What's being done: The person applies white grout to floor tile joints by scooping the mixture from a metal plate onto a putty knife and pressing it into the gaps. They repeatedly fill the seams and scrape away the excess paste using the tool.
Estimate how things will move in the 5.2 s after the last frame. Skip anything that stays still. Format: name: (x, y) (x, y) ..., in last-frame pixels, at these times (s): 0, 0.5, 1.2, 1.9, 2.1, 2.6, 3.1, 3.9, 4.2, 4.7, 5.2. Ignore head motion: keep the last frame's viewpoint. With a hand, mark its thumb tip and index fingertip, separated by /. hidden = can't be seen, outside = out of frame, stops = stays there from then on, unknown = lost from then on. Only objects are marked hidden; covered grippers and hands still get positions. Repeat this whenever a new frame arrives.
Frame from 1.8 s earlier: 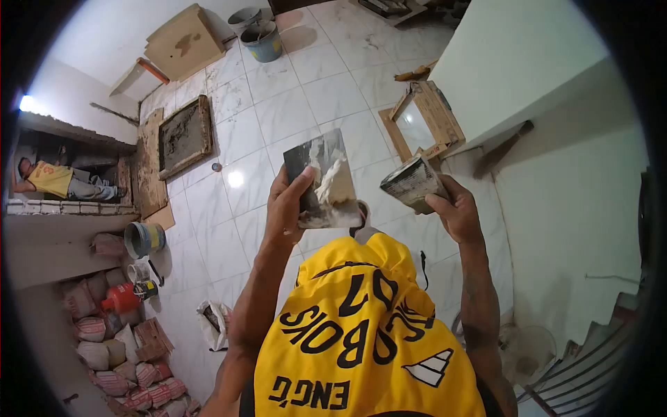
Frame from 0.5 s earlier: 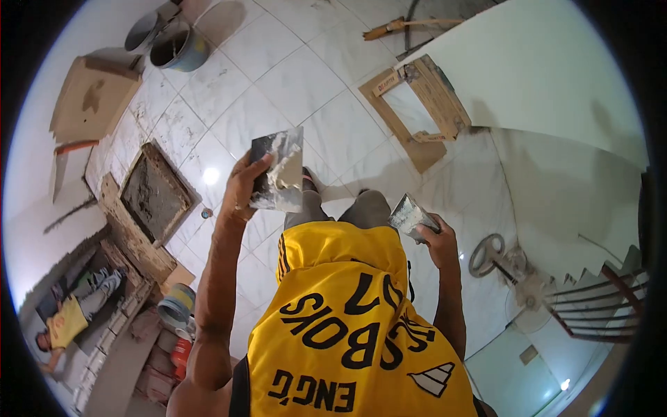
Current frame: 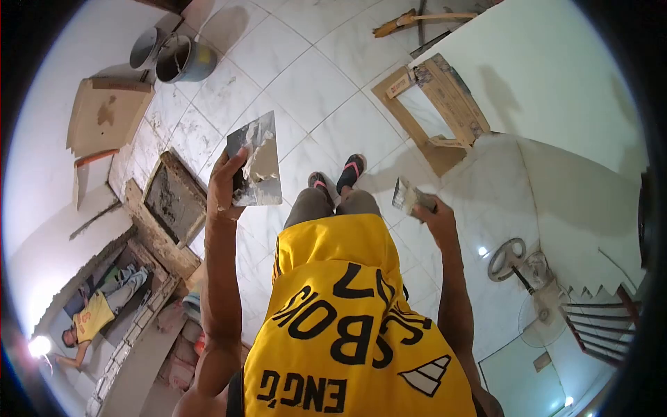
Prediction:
flat metal plate with grout: (255, 162) (278, 137) (318, 101) (315, 103) (310, 125) (307, 132) (307, 131) (311, 135) stops
putty knife (scraper blade): (412, 198) (392, 144) (331, 100) (363, 113) (374, 108) (365, 89) (364, 93) (377, 107) (379, 112) (391, 122) (390, 127)
left hand: (242, 149)/(251, 139) (269, 125)/(274, 122) (322, 91)/(325, 92) (316, 97)/(320, 96) (312, 118)/(315, 118) (310, 127)/(314, 128) (310, 126)/(315, 128) (316, 130)/(319, 132) stops
right hand: (418, 208)/(418, 199) (400, 155)/(400, 140) (344, 105)/(334, 99) (366, 113)/(367, 109) (374, 110)/(380, 106) (365, 93)/(368, 89) (365, 97)/(367, 92) (378, 115)/(378, 108) (380, 120)/(381, 112) (390, 130)/(391, 122) (390, 134)/(392, 126)

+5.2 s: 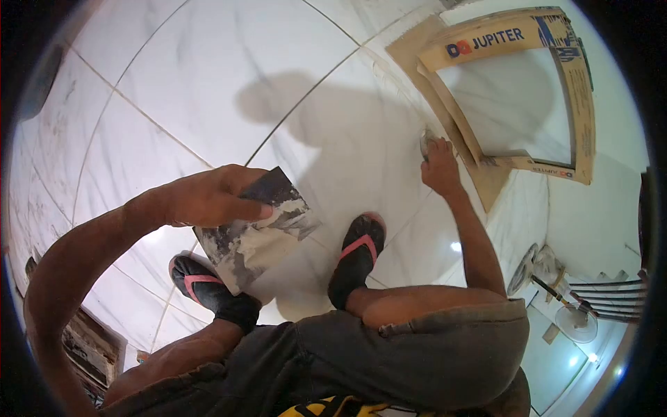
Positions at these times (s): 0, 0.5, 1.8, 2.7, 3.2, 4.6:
flat metal plate with grout: (256, 229) (265, 231) (269, 223) (274, 225) (274, 229) (265, 229)
putty knife (scraper blade): (426, 145) (441, 164) (457, 144) (453, 175) (462, 169) (392, 74)
left hand: (271, 213)/(281, 205) (281, 216)/(287, 207) (282, 203)/(287, 198) (282, 211)/(282, 200) (288, 216)/(287, 202) (283, 214)/(288, 205)
right hand: (428, 160)/(431, 142) (443, 179)/(449, 160) (450, 142)/(458, 149) (449, 190)/(453, 177) (455, 172)/(463, 175) (389, 60)/(396, 73)

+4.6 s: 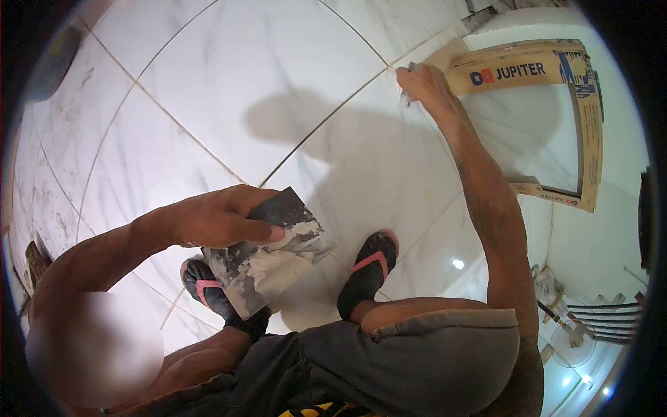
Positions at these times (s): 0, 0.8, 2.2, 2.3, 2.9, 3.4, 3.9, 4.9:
flat metal plate with grout: (268, 251) (252, 252) (227, 282) (223, 283) (159, 270) (157, 249) (165, 246) (150, 246)
putty knife (scraper blade): (406, 89) (383, 81) (331, 105) (329, 117) (368, 70) (260, 157) (288, 146) (264, 162)
left hand: (287, 240)/(292, 226) (267, 234)/(281, 226) (235, 262)/(248, 252) (229, 263)/(243, 251) (152, 252)/(165, 228) (137, 230)/(145, 213) (144, 226)/(156, 210) (128, 231)/(140, 216)
right hand: (404, 74)/(410, 87) (405, 102)/(389, 83) (361, 127)/(335, 109) (354, 137)/(329, 120) (378, 84)/(375, 66) (270, 171)/(262, 145) (312, 168)/(288, 151) (283, 185)/(264, 172)

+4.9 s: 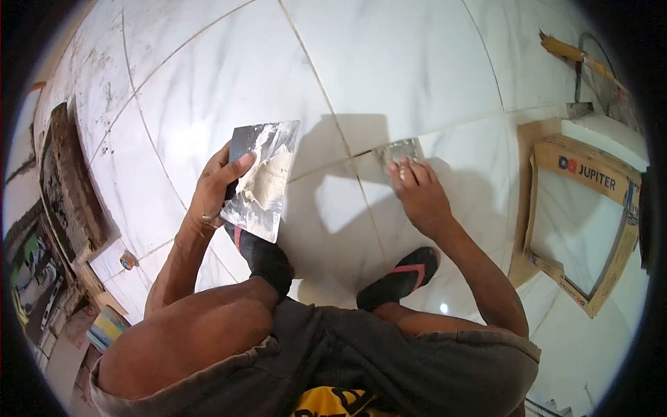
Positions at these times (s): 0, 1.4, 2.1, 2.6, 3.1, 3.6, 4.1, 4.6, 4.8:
flat metal plate with grout: (261, 178) (240, 177) (276, 154) (272, 140) (253, 154) (249, 152) stops
putty knife (scraper blade): (399, 158) (335, 176) (307, 168) (390, 152) (382, 151) (382, 145) (374, 143) (372, 172) (406, 131)
left hand: (249, 152)/(258, 141) (228, 156)/(238, 145) (279, 128)/(289, 128) (259, 117)/(269, 113) (242, 134)/(254, 130) (235, 133)/(247, 130) (235, 127)/(245, 123) stops
right hand: (404, 187)/(396, 167) (348, 196)/(343, 172) (357, 194)/(323, 172) (420, 172)/(403, 143) (397, 179)/(390, 153) (398, 173)/(396, 148) (371, 164)/(380, 140) (389, 188)/(375, 162) (413, 146)/(410, 119)

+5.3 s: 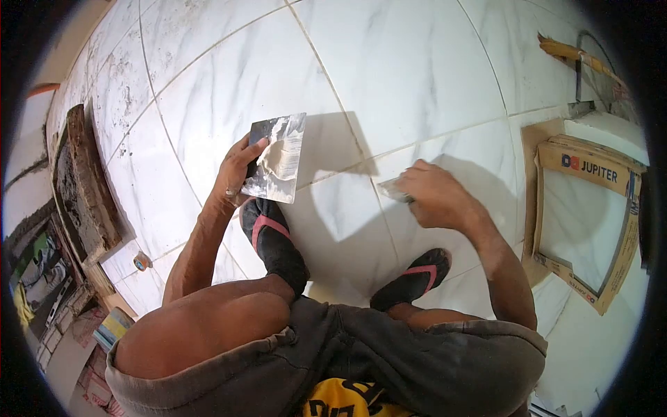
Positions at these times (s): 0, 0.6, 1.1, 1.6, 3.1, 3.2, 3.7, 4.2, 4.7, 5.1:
flat metal plate with grout: (274, 157) (331, 147) (357, 134) (317, 121) (280, 134) (280, 132) (284, 130) (289, 130) (363, 110) (383, 97)
putty knife (scraper blade): (394, 190) (437, 152) (399, 158) (509, 128) (512, 111) (514, 127) (513, 123) (486, 141) (493, 118) (473, 87)
left hand: (265, 139)/(274, 135) (318, 127)/(329, 126) (343, 108)/(354, 107) (305, 99)/(314, 95) (264, 116)/(275, 110) (264, 114)/(275, 108) (270, 110)/(281, 106) (277, 109)/(288, 105) (351, 87)/(358, 89) (368, 68)/(376, 71)
right hand: (419, 202)/(406, 195) (451, 175)/(447, 148) (422, 185)/(411, 165) (509, 138)/(512, 126) (524, 129)/(518, 107) (526, 143)/(519, 122) (514, 130)/(517, 125) (493, 145)/(489, 134) (513, 128)/(500, 109) (503, 118)/(487, 74)

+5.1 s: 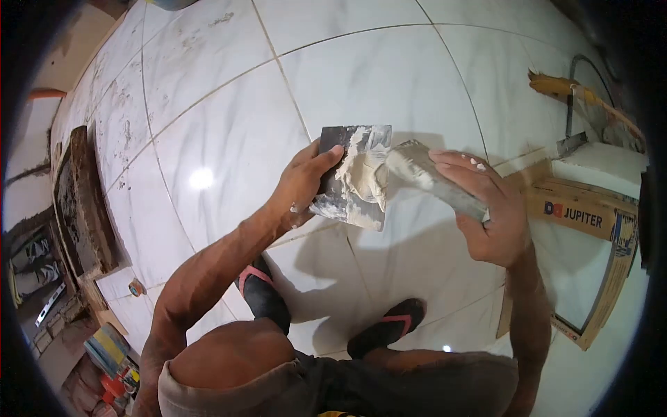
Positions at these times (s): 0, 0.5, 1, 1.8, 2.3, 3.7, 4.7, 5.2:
flat metal plate with grout: (353, 175) (382, 135) (335, 50) (233, 148) (236, 151) stops
putty knife (scraper blade): (432, 179) (498, 166) (556, 99) (494, 141) (502, 153) (488, 162) (485, 103) (499, 152)
left hand: (339, 148)/(349, 147) (369, 83)/(376, 87) outside/(327, 15) (207, 128)/(222, 128) (208, 133)/(225, 131) stops
right hand: (462, 206)/(447, 168) (553, 179)/(530, 174) (574, 109)/(555, 91) (496, 150)/(501, 145) (503, 163)/(507, 155) (482, 142)/(488, 149) (488, 112)/(493, 109) (502, 143)/(504, 152)

